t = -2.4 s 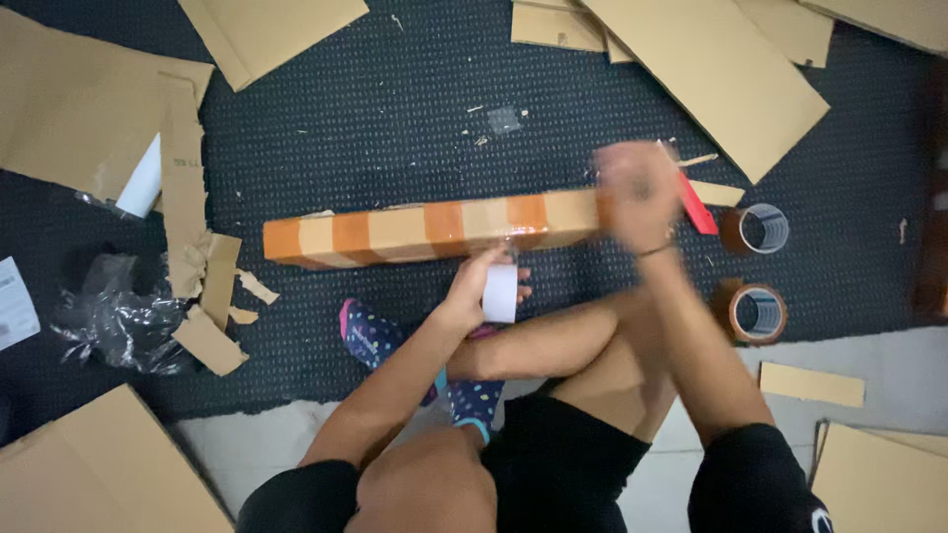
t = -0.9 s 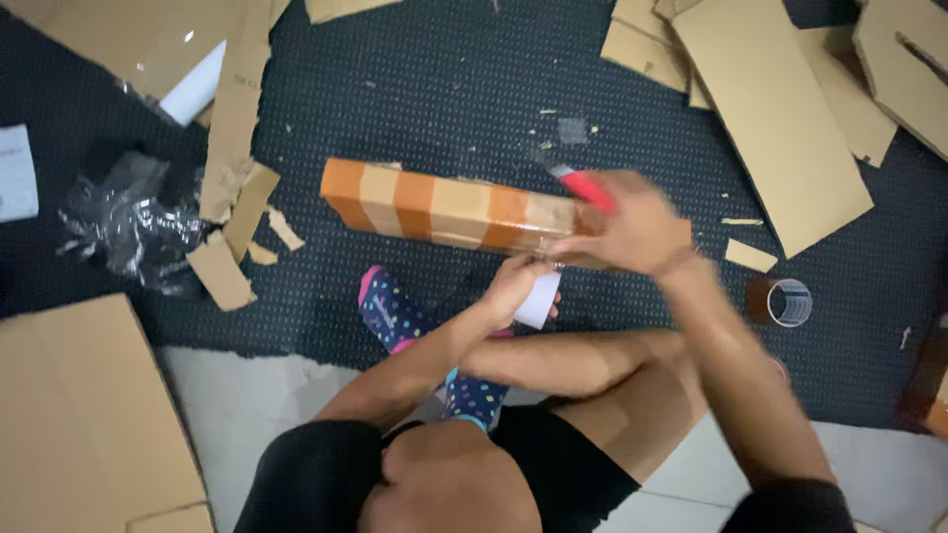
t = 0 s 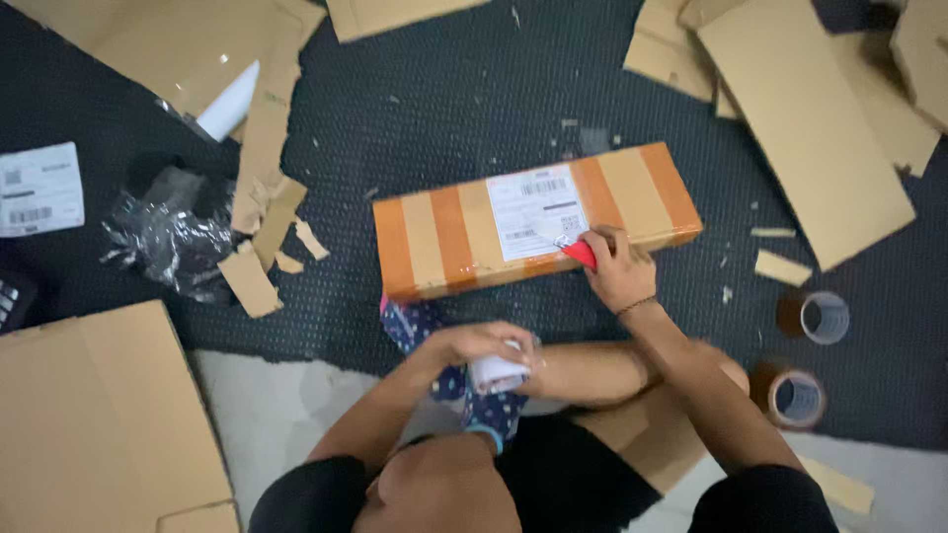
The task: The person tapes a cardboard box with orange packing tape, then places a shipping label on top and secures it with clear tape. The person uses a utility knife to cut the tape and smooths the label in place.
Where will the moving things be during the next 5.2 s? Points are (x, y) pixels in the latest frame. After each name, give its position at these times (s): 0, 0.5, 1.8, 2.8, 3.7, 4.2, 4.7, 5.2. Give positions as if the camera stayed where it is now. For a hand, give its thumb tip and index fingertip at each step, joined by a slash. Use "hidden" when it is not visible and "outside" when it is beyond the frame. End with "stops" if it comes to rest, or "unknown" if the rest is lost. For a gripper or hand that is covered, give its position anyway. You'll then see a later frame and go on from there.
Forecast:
roll of clear tape: (499, 370) (323, 264) (367, 220) (529, 352) (534, 291) (532, 296) (529, 294) (523, 276)
red utility knife: (576, 252) (742, 256) (703, 285) stops
left hand: (526, 359)/(528, 359) (318, 225)/(325, 228) (408, 211)/(373, 195) (534, 354)/(529, 289) (544, 292)/(563, 279) (542, 297)/(558, 285) (538, 300)/(551, 275) (497, 306)/(500, 218)
right hand: (586, 257)/(587, 231) (721, 241)/(759, 241) (558, 286)/(576, 222) (532, 316)/(535, 308) (537, 168)/(541, 168) (537, 174)/(537, 162) (527, 182)/(524, 184) (528, 260)/(532, 280)

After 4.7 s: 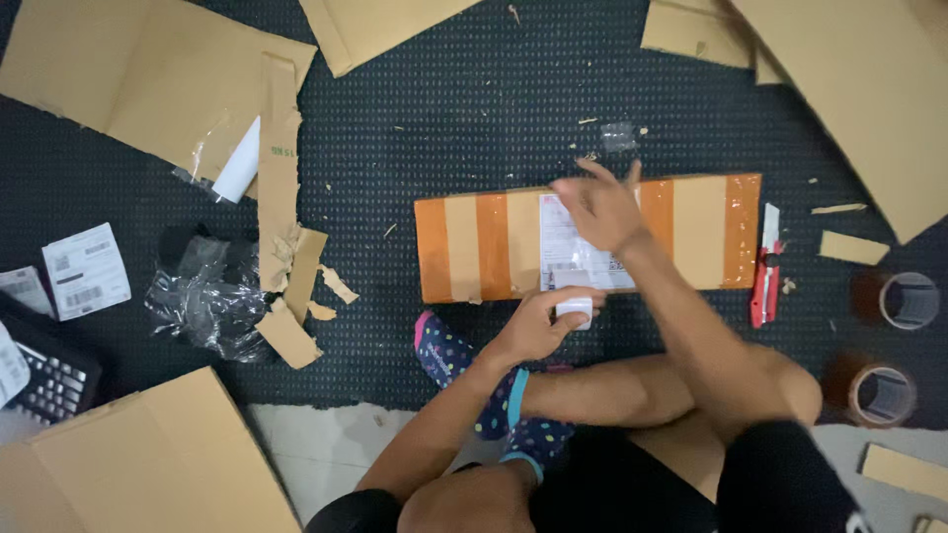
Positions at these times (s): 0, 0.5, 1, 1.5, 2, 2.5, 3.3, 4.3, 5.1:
cardboard box with orange tape stripes and shipping label: (588, 237) (588, 237) (588, 237) (587, 229) (588, 218) (616, 257) (592, 237) stops
roll of clear tape: (573, 311) (565, 292) (568, 281) (570, 314) (573, 309) (594, 325) (578, 295) (568, 303) (581, 302)
red utility knife: (766, 272) (766, 272) (766, 272) (766, 272) (766, 272) (766, 272) (766, 272) (766, 272) (763, 251)
left hand: (584, 316)/(596, 288) (540, 325)/(533, 233) (519, 300)/(539, 207) (519, 285)/(539, 195) (518, 269)/(543, 183) (528, 285)/(546, 249) (587, 307)/(560, 290) (564, 256)/(584, 262) (571, 281)/(582, 268)
right hand: (557, 192)/(554, 191) (568, 275)/(574, 294) (573, 260)/(571, 275) (577, 293)/(567, 302) (576, 279)/(564, 289) (596, 290)/(583, 298) (580, 262)/(578, 272) (666, 231)/(663, 213) (767, 269)/(753, 247)

